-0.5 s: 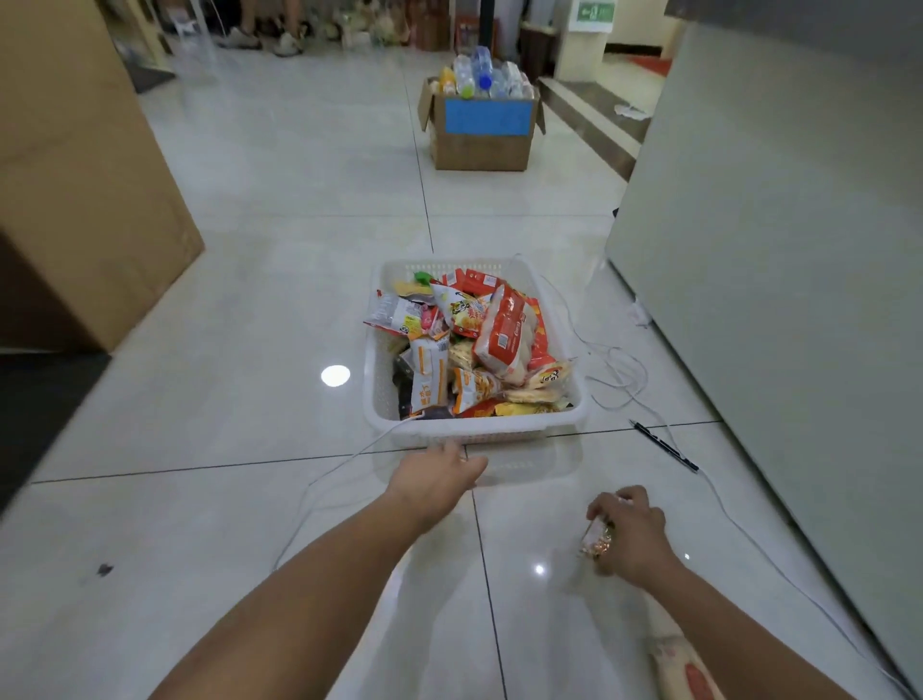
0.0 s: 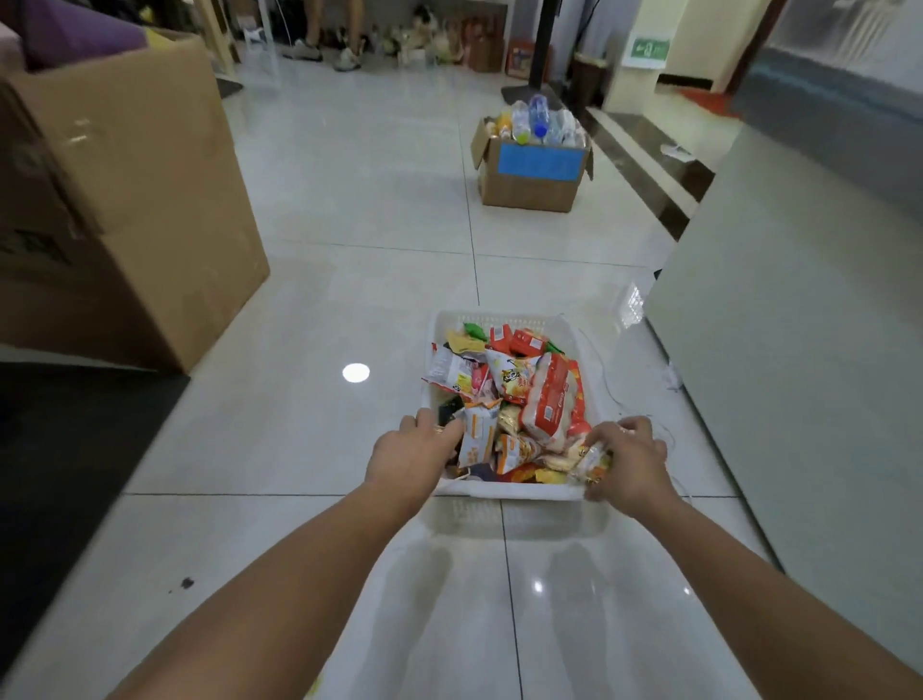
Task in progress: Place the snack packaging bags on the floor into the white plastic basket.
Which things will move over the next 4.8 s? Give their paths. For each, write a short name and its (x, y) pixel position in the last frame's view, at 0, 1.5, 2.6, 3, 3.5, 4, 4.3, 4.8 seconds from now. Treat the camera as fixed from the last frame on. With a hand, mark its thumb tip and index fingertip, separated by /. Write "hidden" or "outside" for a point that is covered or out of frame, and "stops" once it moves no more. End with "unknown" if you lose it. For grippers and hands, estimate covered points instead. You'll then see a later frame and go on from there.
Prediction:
small clear wrapped snack: (590, 462) (688, 221) (541, 330) stops
round rice cracker packet: outside outside outside outside outside outside outside (673, 654)
yellow snack bag with brown ends: hidden hidden hidden hidden outside outside outside (506, 642)
left hand: (419, 457)/(453, 409) (537, 131)/(520, 117) (549, 233)/(532, 231) (630, 133)/(589, 132) (656, 508)/(593, 423) outside outside (513, 686)/(488, 671)
right hand: (588, 489)/(586, 439) (718, 156)/(702, 134) (588, 253)/(598, 245) (736, 119)/(694, 161) (889, 596)/(856, 535) outside outside (681, 654)/(685, 653)

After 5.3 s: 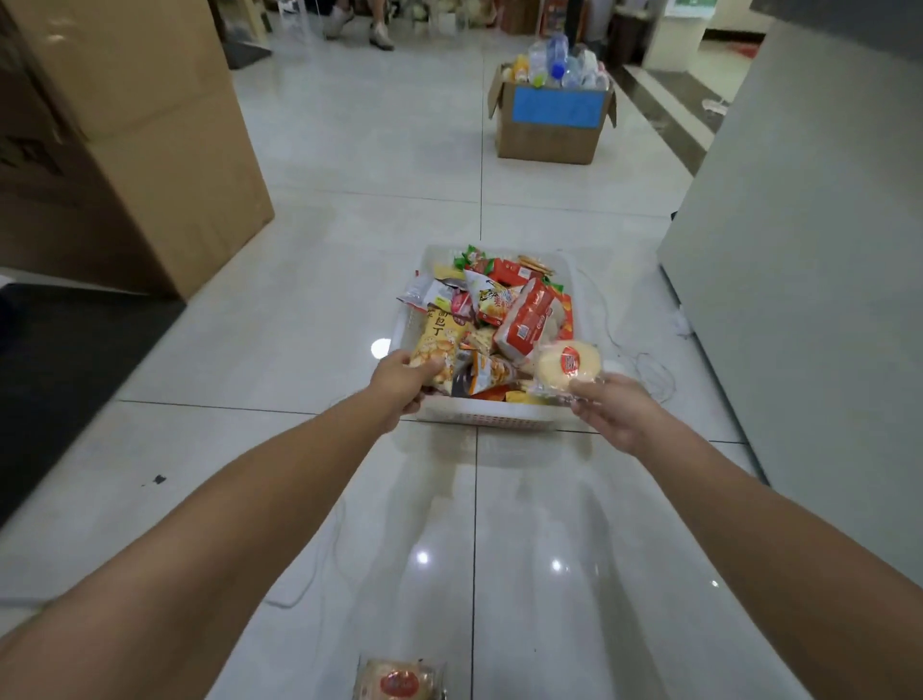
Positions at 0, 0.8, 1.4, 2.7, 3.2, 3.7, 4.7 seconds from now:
yellow snack bag with brown ends: (438, 346) (467, 382) stops
oblong cracker packet with red label: (399, 681) (399, 681) (424, 666) outside outside outside (449, 152)
small yellow-orange candy packet: (266, 546) (270, 538) hidden outside outside outside hidden
left hand: (441, 358)/(430, 369) (266, 581)/(274, 542) (229, 558)/(229, 585) outside outside outside (545, 139)/(538, 154)
right hand: (566, 389)/(568, 379) (437, 600)/(463, 558) (440, 670)/(436, 649) outside outside outside (451, 147)/(445, 148)

